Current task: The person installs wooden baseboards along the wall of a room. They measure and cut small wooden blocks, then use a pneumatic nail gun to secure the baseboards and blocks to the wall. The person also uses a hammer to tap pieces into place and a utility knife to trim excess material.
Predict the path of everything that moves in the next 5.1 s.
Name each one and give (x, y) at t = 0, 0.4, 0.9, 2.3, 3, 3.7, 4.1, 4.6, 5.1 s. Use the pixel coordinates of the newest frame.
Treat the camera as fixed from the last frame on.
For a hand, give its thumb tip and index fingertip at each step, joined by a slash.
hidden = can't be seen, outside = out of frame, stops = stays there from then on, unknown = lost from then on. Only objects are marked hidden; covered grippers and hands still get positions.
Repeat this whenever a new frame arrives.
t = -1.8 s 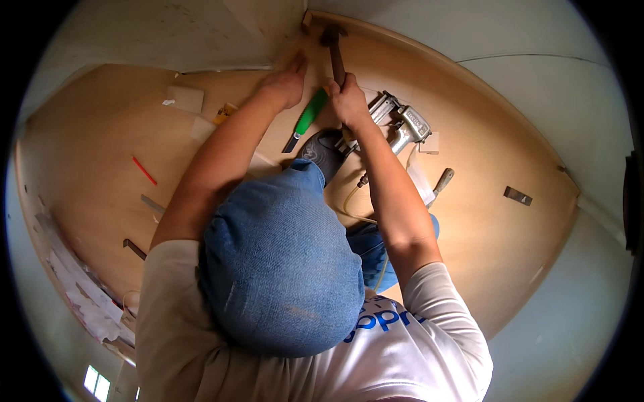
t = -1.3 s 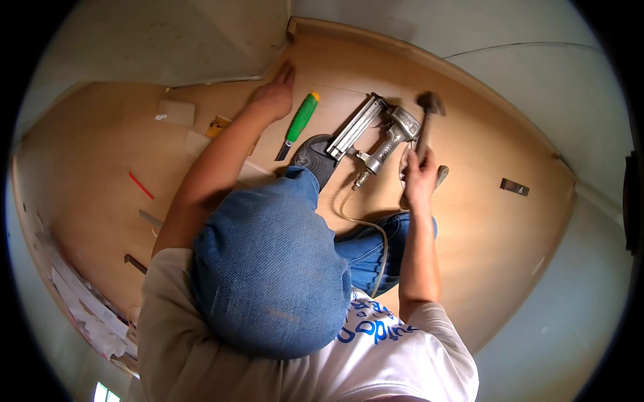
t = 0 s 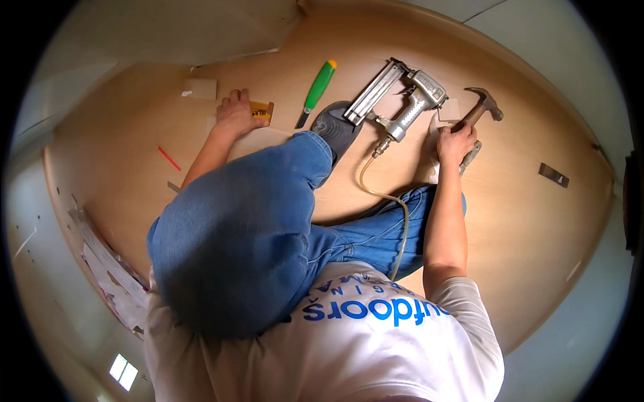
short baseboard piece with orange backing: (257, 112) (248, 110) (257, 78) (287, 78) (284, 78) (279, 84) (272, 84) (281, 41) (286, 43)
left hand: (263, 122)/(247, 91) (250, 121)/(239, 97) (259, 84)/(251, 68) (283, 95)/(284, 86) (281, 88)/(283, 87) (275, 92)/(279, 93) (273, 88)/(279, 90) (276, 59)/(271, 52) (278, 55)/(268, 56)
right hand: (448, 129)/(468, 122) (451, 130)/(467, 121) (452, 133)/(468, 122) (320, 66)/(331, 55) (325, 59)/(327, 68) (315, 65)/(314, 79) (316, 73)/(315, 93) (370, 87)/(377, 68) (350, 110)/(352, 94)

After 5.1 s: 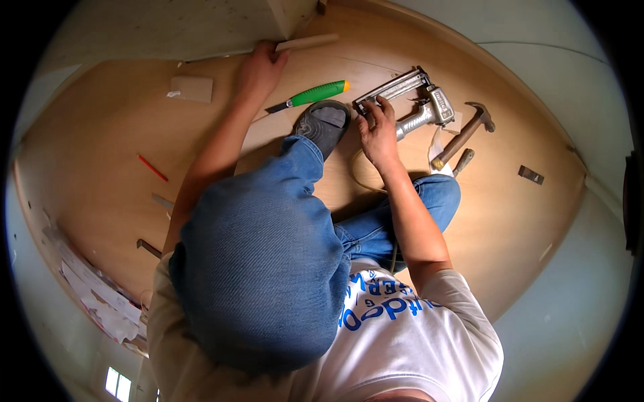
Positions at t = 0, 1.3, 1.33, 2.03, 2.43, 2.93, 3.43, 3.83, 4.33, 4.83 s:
short baseboard piece with orange backing: (305, 43) (305, 28) stops
long baseboard piece with orange backing: (262, 134) (262, 134) (262, 134) (262, 134) (236, 122) (230, 68) (230, 56) (232, 55) (230, 57) (224, 62)
left hand: (286, 53)/(272, 53) (284, 49)/(276, 58) (285, 50)/(276, 58) (263, 99)/(255, 88) (235, 133)/(231, 121) (230, 68)/(233, 59) (201, 59)/(180, 62) (205, 57)/(178, 59) (208, 74)/(188, 66) (247, 79)/(251, 64)
right hand: (362, 119)/(366, 103) (354, 118)/(357, 106) (354, 118)/(357, 107) (358, 120)/(360, 108) (358, 118)/(359, 106) (284, 73)/(287, 63) (288, 60)/(304, 39) (290, 56)/(300, 31) (301, 60)/(318, 33) (321, 19)/(327, 3)

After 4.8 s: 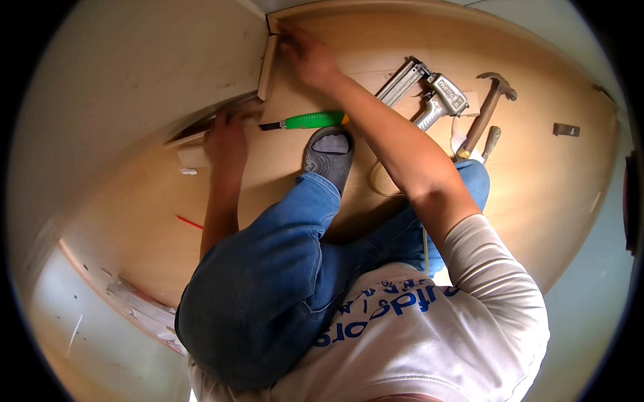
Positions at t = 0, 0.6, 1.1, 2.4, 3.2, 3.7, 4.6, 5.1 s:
long baseboard piece with orange backing: (213, 126) (217, 149) stops
green utility knife: (307, 122) (307, 122) (307, 122) (307, 122) (307, 122) (307, 122) (307, 122) (312, 109)
left hand: (244, 129)/(241, 113) (270, 101)/(261, 112) (267, 101)/(260, 115) (269, 97)/(254, 114) (186, 176)/(179, 164) (136, 229)/(128, 214) (249, 196)/(239, 176) (179, 358)/(163, 354)
right hand: (286, 46)/(285, 24) (288, 44)/(285, 25) (286, 48)/(276, 28) (280, 50)/(275, 28) (298, 42)/(294, 27) (280, 87)/(292, 57) (281, 82)/(297, 67) (327, 111)/(317, 95)

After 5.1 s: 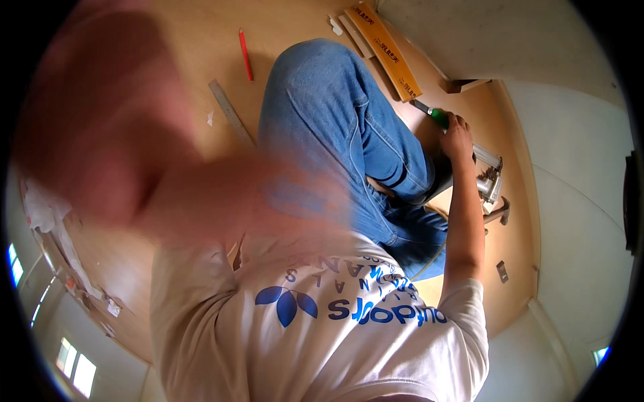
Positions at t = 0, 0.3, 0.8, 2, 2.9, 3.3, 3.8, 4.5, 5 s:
short baseboard piece with orange backing: (469, 85) (469, 85) (469, 85) (461, 79) (453, 72) (456, 73) (454, 72) (454, 72) (459, 77)
left hand: (280, 57)/outside (460, 215)/(536, 158) (404, 129)/(454, 91) (448, 88)/(430, 77) (440, 80)/(422, 71) (439, 80)/(421, 72) (437, 79)/(420, 72) (437, 79)/(420, 71) (440, 83)/(426, 77)
right hand: (445, 127)/(449, 114) (447, 116)/(450, 110) (435, 137)/(442, 123) (408, 135)/(409, 130) (452, 105)/(455, 101) (470, 77)/(475, 81) (470, 77)/(471, 78) (470, 75)/(471, 78) (469, 79)/(471, 83)

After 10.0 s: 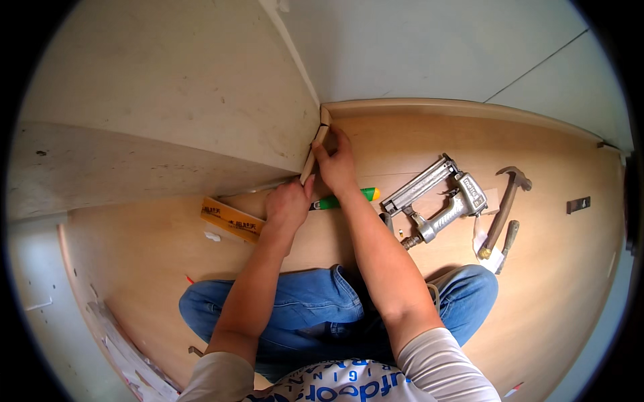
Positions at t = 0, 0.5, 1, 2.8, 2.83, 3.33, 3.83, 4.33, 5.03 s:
short baseboard piece with orange backing: (314, 154) (320, 158) (330, 141) (337, 169) stops
long baseboard piece with orange backing: (241, 223) (241, 223) (241, 223) (300, 200) (303, 201) (319, 203) (319, 203) hidden hidden
short plain wooden baseboard piece: hidden hidden hidden (224, 227) (224, 227) (226, 227) (219, 226) (192, 192) (196, 186)
left hand: (312, 178)/(297, 192) (315, 187)/(301, 191) (316, 180)/(308, 189) (178, 204)/(181, 194) (182, 203)/(185, 193) (200, 173)/(200, 159) (196, 178)/(199, 163) (191, 179)/(189, 163) (200, 178)/(196, 164)
right hand: (315, 143)/(334, 126) (321, 147)/(342, 134) (326, 138)/(340, 130) (327, 240)/(328, 217) (329, 241)/(331, 218) (250, 243)/(251, 215) (244, 234)/(252, 221) (225, 202)/(232, 195) (229, 198)/(239, 193)

